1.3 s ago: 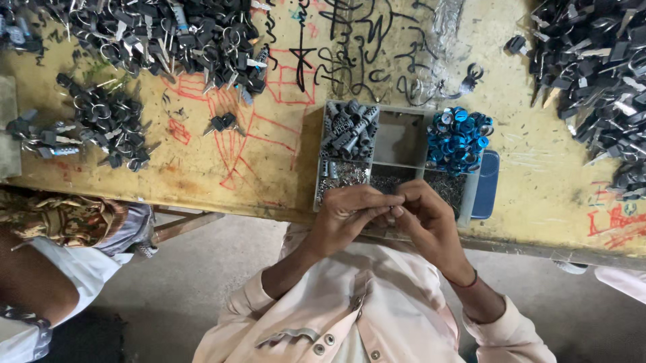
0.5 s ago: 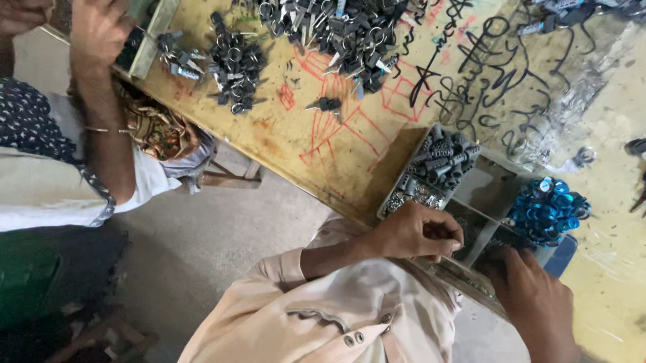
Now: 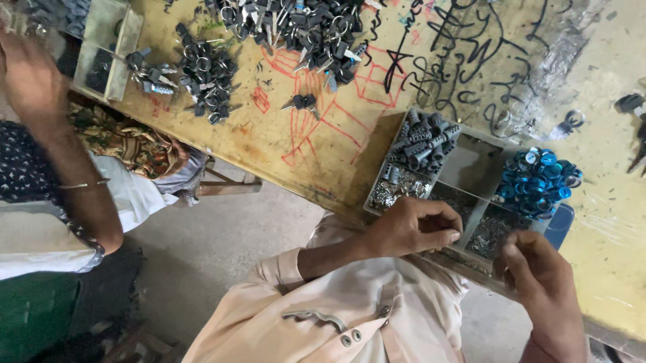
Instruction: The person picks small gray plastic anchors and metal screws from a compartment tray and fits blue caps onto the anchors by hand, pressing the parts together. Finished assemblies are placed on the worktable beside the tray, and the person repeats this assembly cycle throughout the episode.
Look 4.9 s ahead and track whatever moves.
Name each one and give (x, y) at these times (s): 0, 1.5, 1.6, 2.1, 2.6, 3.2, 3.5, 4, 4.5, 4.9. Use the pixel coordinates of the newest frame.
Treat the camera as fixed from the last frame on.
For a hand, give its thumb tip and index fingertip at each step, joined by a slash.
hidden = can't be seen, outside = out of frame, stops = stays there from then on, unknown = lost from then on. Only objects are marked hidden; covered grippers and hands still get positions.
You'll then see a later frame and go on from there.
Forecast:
gray slotted cylinder anchor: (394, 174) (394, 174) (394, 174) (399, 175) (416, 196) (439, 223) (438, 228) (445, 237) (445, 245) (451, 249)
left hand: (455, 239)/(456, 233) (428, 259)/(434, 258) (424, 261)/(430, 260) (421, 276)/(424, 272) (416, 258)/(416, 253) (429, 233)/(424, 233) (430, 236)/(423, 236) (432, 245)/(437, 233) (431, 250)/(438, 242) (434, 255)/(439, 247)
right hand: (509, 247)/(508, 242) (450, 252)/(461, 236) (450, 220)/(459, 208) (399, 204)/(400, 182) (403, 233)/(407, 193) (458, 237)/(444, 218) (462, 253)/(444, 226) (459, 256)/(466, 227) (545, 211)/(553, 214) (550, 213)/(557, 205)

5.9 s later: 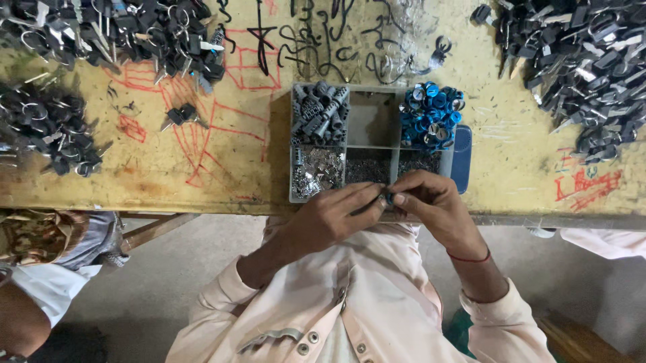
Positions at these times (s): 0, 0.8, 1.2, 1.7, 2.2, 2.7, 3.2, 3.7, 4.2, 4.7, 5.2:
gray slotted cylinder anchor: (383, 199) (342, 185) (348, 197) (353, 199) (394, 180) (440, 160) (490, 138) stops
blue cap: (389, 199) (350, 184) (357, 196) (362, 199) (382, 199) (437, 173) (496, 145) stops
black-headed keys on a ring: hidden hidden hidden (608, 124) (395, 202) (386, 214) (500, 161) stops
left hand: (367, 218)/(377, 205) (347, 191)/(350, 177) (348, 203)/(353, 188) (354, 208)/(358, 191) (367, 203)/(377, 186) (373, 224)/(381, 204) (324, 191)/(321, 187) (324, 195)/(315, 192) (326, 196)/(325, 184) (367, 197)/(370, 183) (368, 203)/(371, 192)
right hand: (397, 197)/(392, 194) (547, 121)/(550, 112) (558, 126)/(562, 115) (601, 148)/(606, 146) (403, 205)/(394, 193) (396, 221)/(389, 181) (427, 174)/(429, 163) (366, 185)/(370, 178) (361, 186)/(364, 179) (386, 194)/(380, 195) (383, 200)/(385, 194)

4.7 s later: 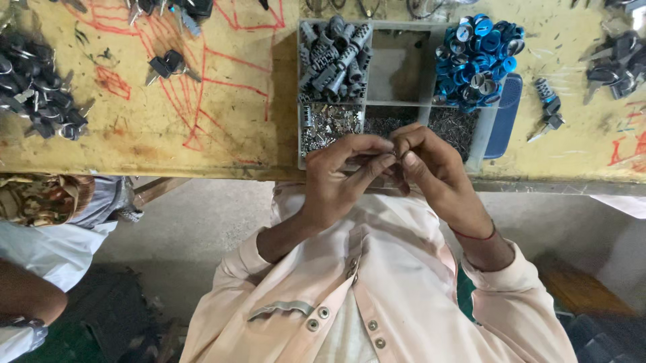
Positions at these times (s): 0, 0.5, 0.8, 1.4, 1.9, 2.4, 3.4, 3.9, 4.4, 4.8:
gray slotted cylinder anchor: (307, 115) (307, 115) (307, 115) (307, 115) (307, 115) (307, 115) (307, 115) (379, 172) (383, 173) (395, 169)
left hand: (386, 159)/(389, 144) (386, 166)/(390, 154) (382, 165)/(384, 156) (384, 162)/(386, 155) (388, 165)/(386, 159) (380, 164)/(386, 157) (379, 223)/(385, 220) (369, 172)/(375, 168) (377, 178)/(373, 177) (388, 181)/(384, 163)
right hand: (407, 156)/(400, 156) (403, 161)/(406, 155) (397, 159)/(404, 142) (447, 145)/(450, 135) (448, 149)/(453, 144) (397, 169)/(400, 165) (343, 135)/(337, 121) (392, 179)/(389, 157) (409, 176)/(386, 160) (399, 177)/(393, 151)

